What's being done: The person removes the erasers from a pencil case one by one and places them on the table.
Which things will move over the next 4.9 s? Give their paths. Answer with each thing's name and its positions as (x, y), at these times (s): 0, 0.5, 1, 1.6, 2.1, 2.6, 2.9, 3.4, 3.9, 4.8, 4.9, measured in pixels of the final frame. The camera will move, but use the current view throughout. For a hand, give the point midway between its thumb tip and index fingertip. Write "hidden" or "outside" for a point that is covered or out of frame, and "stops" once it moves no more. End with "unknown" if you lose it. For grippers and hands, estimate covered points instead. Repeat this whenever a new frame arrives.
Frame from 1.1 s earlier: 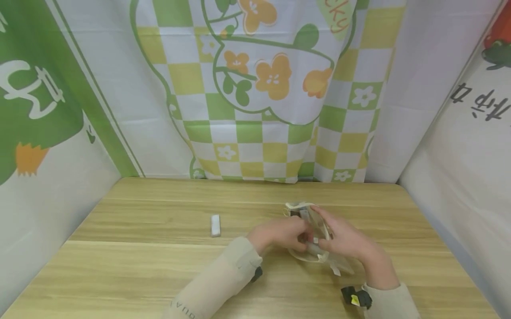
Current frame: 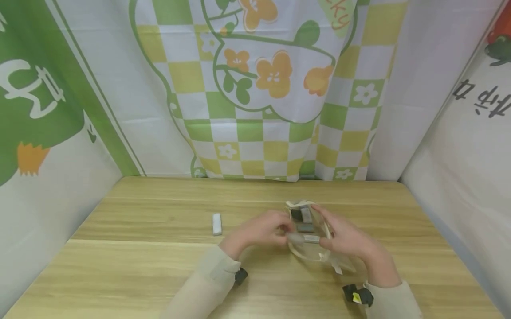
light gray eraser: (295, 238) (282, 234) (270, 230) (254, 222) (244, 219) (235, 217) stops
left hand: (283, 235) (269, 230) (256, 228) (241, 221) (232, 219) (225, 215) (222, 213) stops

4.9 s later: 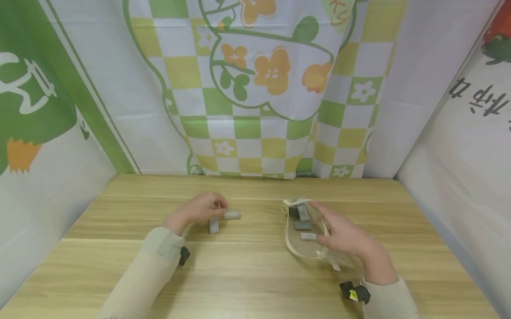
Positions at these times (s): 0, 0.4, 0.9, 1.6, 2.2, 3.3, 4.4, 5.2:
left hand: (220, 209) (223, 207) (235, 209) (266, 214) (283, 218) (303, 230) (303, 236) (300, 242)

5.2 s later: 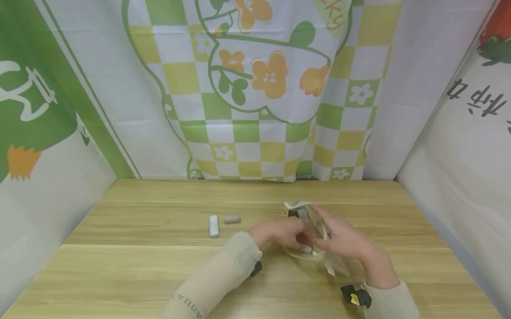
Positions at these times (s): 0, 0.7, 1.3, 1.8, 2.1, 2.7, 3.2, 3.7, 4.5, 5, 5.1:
small white labeled eraser: (307, 248) (305, 249) (306, 243) (304, 242) (301, 240) (292, 238) (281, 235) (268, 232) (254, 226) (249, 225) (248, 223)
left hand: (300, 245) (296, 246) (296, 240) (295, 238) (292, 237) (285, 236) (275, 235) (264, 231) (249, 225) (244, 223) (243, 223)

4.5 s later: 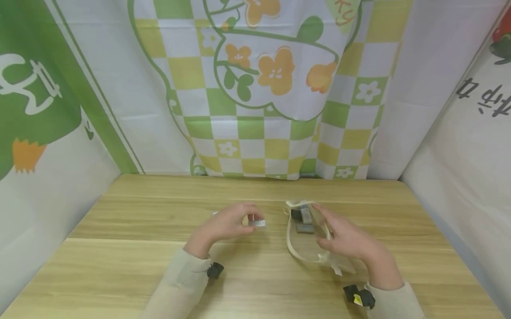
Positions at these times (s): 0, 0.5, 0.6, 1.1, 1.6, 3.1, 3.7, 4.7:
small white labeled eraser: (258, 223) (253, 222) (252, 221) (244, 220) (238, 222) (236, 227) stops
left hand: (252, 223) (248, 221) (247, 220) (239, 220) (233, 222) (232, 226) (230, 228) (238, 224)

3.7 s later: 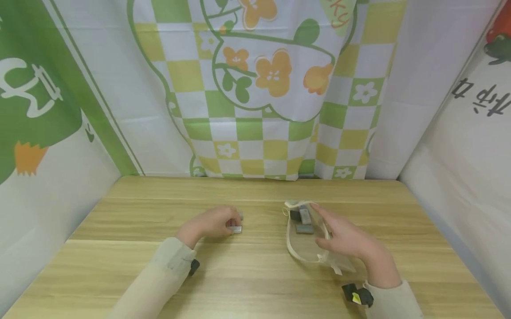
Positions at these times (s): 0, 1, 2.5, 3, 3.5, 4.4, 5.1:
left hand: (230, 229) (238, 224) (274, 223) (286, 226) (294, 229) stops

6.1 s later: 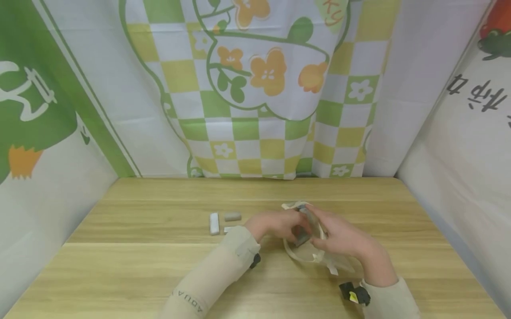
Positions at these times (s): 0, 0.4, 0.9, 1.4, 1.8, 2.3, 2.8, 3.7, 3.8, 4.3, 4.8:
dark gray eraser: (302, 236) (301, 238) (299, 239) (299, 236) (298, 236) (294, 238) (293, 238) (279, 228) (277, 228) (266, 228) (251, 229)
left hand: (295, 235) (294, 237) (293, 238) (293, 235) (292, 234) (289, 237) (289, 237) (275, 228) (273, 227) (262, 227) (248, 227)

